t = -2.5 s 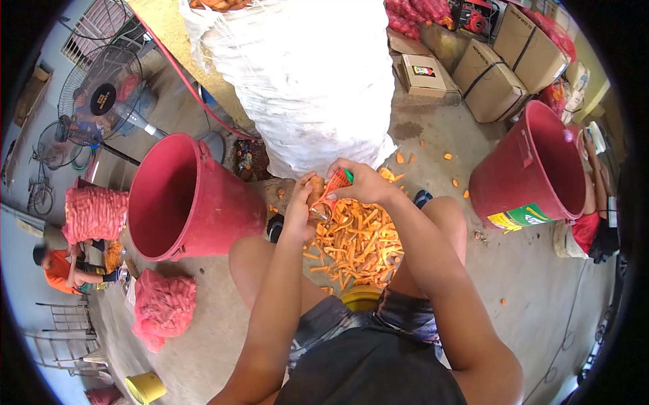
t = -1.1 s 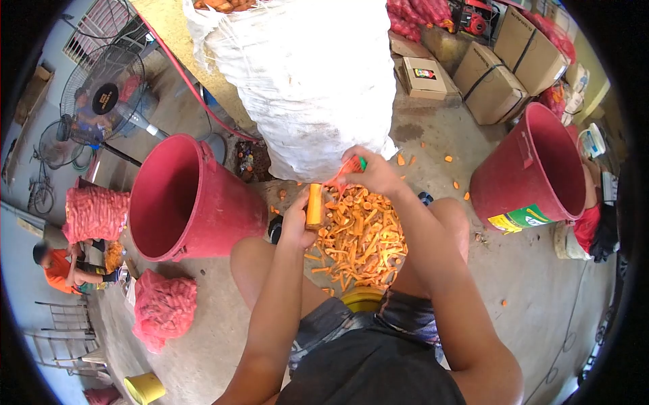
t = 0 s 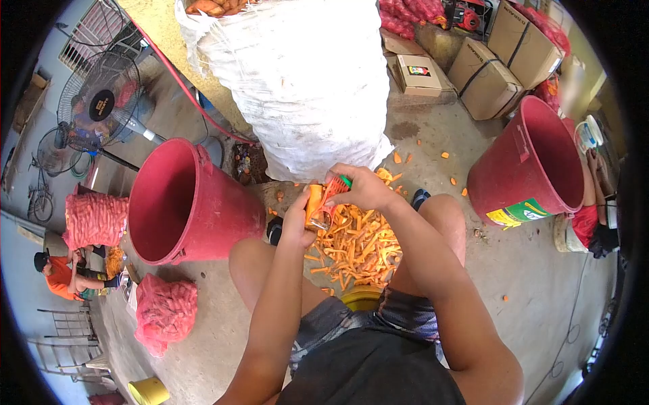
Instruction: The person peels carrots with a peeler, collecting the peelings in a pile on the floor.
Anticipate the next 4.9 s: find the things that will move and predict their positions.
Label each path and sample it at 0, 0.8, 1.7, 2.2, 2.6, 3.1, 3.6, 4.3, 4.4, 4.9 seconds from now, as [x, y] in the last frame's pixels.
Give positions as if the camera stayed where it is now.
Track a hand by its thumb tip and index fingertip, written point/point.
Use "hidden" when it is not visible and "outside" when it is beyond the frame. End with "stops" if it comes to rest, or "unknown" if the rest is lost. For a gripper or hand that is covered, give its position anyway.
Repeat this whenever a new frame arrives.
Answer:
short thick carrot: [313, 205] [315, 209] [317, 211] [314, 210] [311, 211] [312, 211] [310, 206] [311, 194] [311, 198] [226, 184]
orange Y-shaped peeler: [329, 199] [344, 168] [333, 189] [329, 203] [329, 203] [336, 184] [331, 192] [351, 188] [354, 187] [367, 185]
green-handled knife: [345, 181] [364, 155] [349, 173] [341, 185] [341, 186] [350, 170] [346, 180] [325, 201] [326, 196] [361, 166]
left hand: [303, 186]/[315, 182] [307, 190]/[321, 188] [307, 188]/[323, 187] [302, 190]/[320, 187] [300, 190]/[318, 189] [300, 191]/[320, 191] [299, 186]/[310, 191] [303, 190]/[309, 190] [305, 193]/[310, 194] [218, 177]/[227, 175]
right hand: [331, 200]/[332, 178] [346, 174]/[352, 156] [337, 194]/[338, 169] [331, 206]/[329, 181] [331, 210]/[329, 187] [337, 190]/[342, 167] [343, 186]/[341, 171] [333, 201]/[331, 188] [335, 195]/[339, 183] [376, 178]/[375, 170]

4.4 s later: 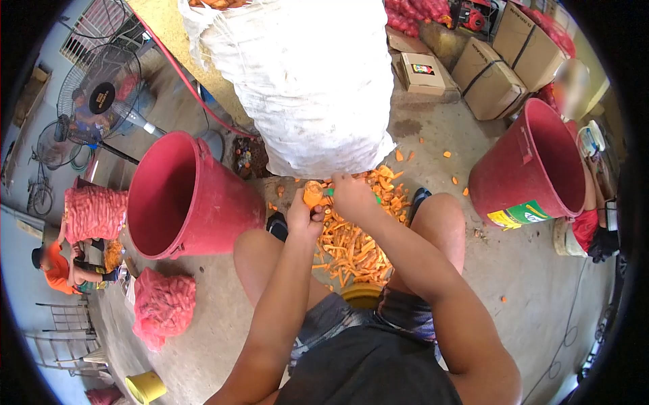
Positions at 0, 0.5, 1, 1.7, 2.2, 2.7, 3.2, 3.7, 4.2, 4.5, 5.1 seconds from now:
short thick carrot: [312, 194] [227, 179] [301, 180] [319, 181] [324, 181] [304, 188] hidden hidden hidden hidden hidden
long carrot: hidden hidden hidden hidden hidden hidden hidden hidden hidden [247, 6] [322, 178]
orange Y-shaped peeler: [356, 184] [370, 182] [321, 178] [335, 184] [347, 184] [357, 183] [367, 182] [365, 169] [362, 169] [360, 166] [336, 189]
green-handled knife: [328, 192] [363, 163] [322, 187] [335, 174] [331, 187] [352, 182] [361, 165] [360, 154] [361, 154] [362, 151] [339, 176]
left hand: [306, 189]/[312, 190] [218, 171]/[228, 170] [298, 176]/[311, 177] [304, 177]/[323, 182] [330, 197]/[332, 192] [301, 200]/[309, 200] [218, 34]/[227, 35] [268, 23]/[259, 14] [249, 12]/outside [245, 2]/outside [327, 182]/[317, 180]
right hand: [337, 192]/[341, 180] [379, 176]/[378, 167] [336, 191]/[336, 176] [348, 183]/[345, 172] [345, 191]/[347, 182] [370, 195]/[368, 192] [376, 171]/[371, 166] [373, 160]/[369, 156] [372, 157]/[368, 155] [370, 156]/[364, 151] [345, 183]/[341, 176]

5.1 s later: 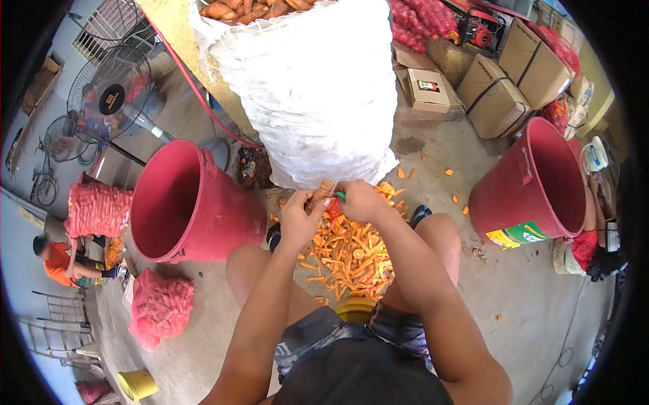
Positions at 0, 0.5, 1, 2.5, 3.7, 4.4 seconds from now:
long carrot: [320, 195] [297, 210] [306, 211] [314, 229] [317, 230] [313, 215]
orange Y-shaped peeler: [334, 207] [352, 232] [330, 207] [347, 183] [349, 181] [328, 214]
green-handled knife: [338, 194] [349, 210] [342, 191] [364, 170] [365, 166] [343, 199]
left hand: [325, 200]/[316, 197] [290, 189]/[305, 190] [301, 193]/[307, 183] [312, 207]/[324, 206] [315, 209]/[326, 206] [311, 199]/[323, 191]
right hand: [343, 201]/[339, 194] [353, 229]/[349, 214] [329, 217]/[335, 196] [345, 190]/[354, 173] [349, 186]/[360, 166] [330, 219]/[332, 196]

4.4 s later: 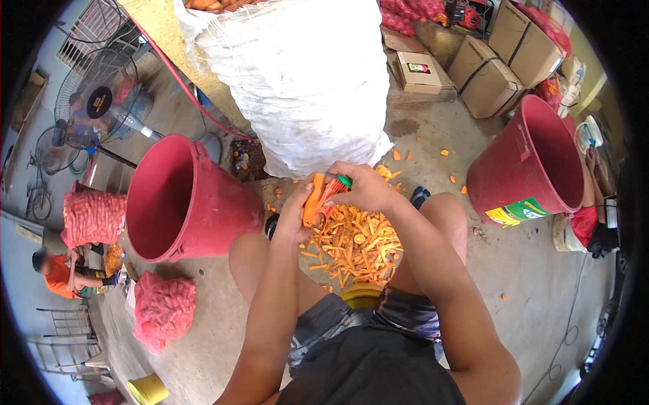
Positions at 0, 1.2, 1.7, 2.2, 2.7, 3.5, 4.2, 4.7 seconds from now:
long carrot: [313, 199] [316, 210] [316, 209] [315, 207] [311, 209] [305, 206] [311, 207] [159, 188]
orange Y-shaped peeler: [329, 196] [348, 163] [330, 190] [328, 202] [344, 164] [338, 189] [360, 184] [373, 182]
green-handled knife: [344, 180] [365, 145] [347, 174] [341, 186] [359, 150] [350, 176] [345, 175] [369, 165]
left hand: [310, 183]/[321, 174] [312, 188]/[324, 188] [310, 186]/[320, 181] [307, 184]/[317, 179] [302, 187]/[314, 187] [290, 181]/[303, 185] [287, 187]/[289, 189] [160, 164]/[173, 135]
right hand: [331, 202]/[331, 178] [353, 166]/[361, 147] [334, 197]/[336, 172] [329, 208]/[328, 182] [348, 170]/[357, 150] [347, 187]/[345, 170] [354, 182]/[353, 174] [383, 168]/[374, 164]

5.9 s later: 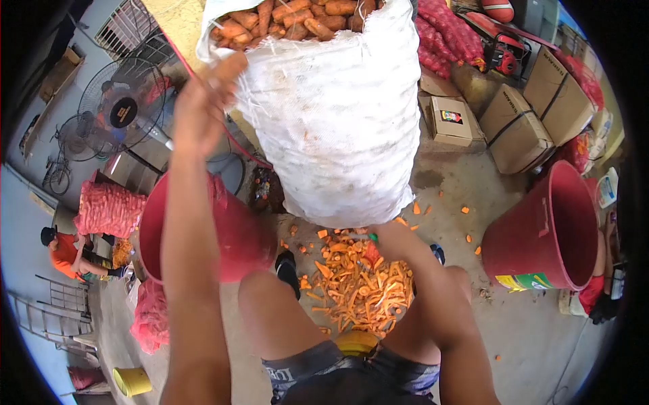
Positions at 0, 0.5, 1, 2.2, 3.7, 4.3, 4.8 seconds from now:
small stubby carrot: [227, 69] [312, 247] [327, 254] [327, 263] stops
orange Y-shaped peeler: [371, 253] [337, 263] hidden [349, 256] [350, 254] [349, 257] [350, 251]
green-handled knife: [367, 237] [345, 249] [346, 251] [369, 241] [369, 239] stops
left hand: [219, 80]/[223, 63] [328, 252]/[312, 237] [335, 262]/[322, 251] [332, 284]/[324, 247] [332, 283]/[326, 246] [333, 286]/[326, 255] [322, 277]/[322, 247]
right hand: [381, 243]/[373, 236] [346, 255]/[344, 244] [351, 261]/[355, 255] [347, 263]/[353, 242] stops

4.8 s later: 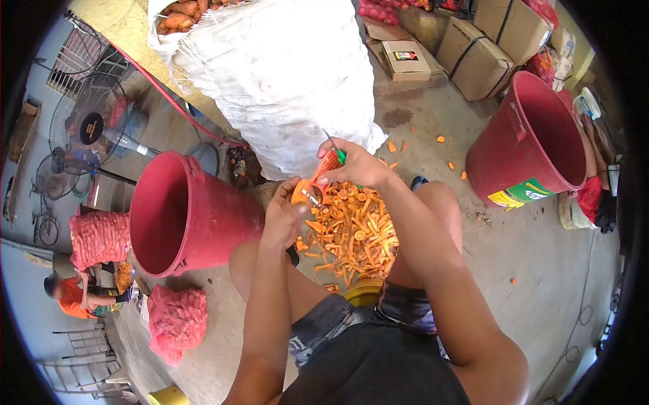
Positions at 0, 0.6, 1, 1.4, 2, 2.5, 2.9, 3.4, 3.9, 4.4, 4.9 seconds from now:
small stubby carrot: [302, 192] [303, 195] [298, 194] [307, 198] [301, 201] [308, 194] [294, 193] [298, 201] [301, 197] [241, 195] hidden
orange Y-shaped peeler: [323, 172] [322, 179] [330, 161] [327, 169] [332, 162] [323, 174] [328, 159] [328, 176] [332, 178] [336, 180] [339, 181]
green-handled knife: [337, 151] [337, 160] [347, 142] [342, 152] [350, 143] [339, 154] [348, 143] [344, 157] [312, 195] [332, 179] [331, 170]
left hand: [301, 203]/[297, 179] [309, 209]/[298, 183] [291, 210]/[299, 180] [310, 213]/[302, 182] [304, 215]/[302, 181] [310, 206]/[302, 178] [289, 205]/[293, 178] [279, 203]/[303, 186] [316, 200]/[312, 197] [250, 189]/[256, 190] [185, 43]/[178, 30]
right hand: [320, 181]/[322, 160] [321, 189]/[321, 167] [328, 168]/[333, 151] [328, 177]/[329, 158] [330, 168]/[337, 153] [323, 180]/[325, 161] [327, 163]/[333, 146] [332, 174]/[332, 161] [324, 199]/[316, 189] [353, 185]/[349, 180] [349, 169]/[345, 166]

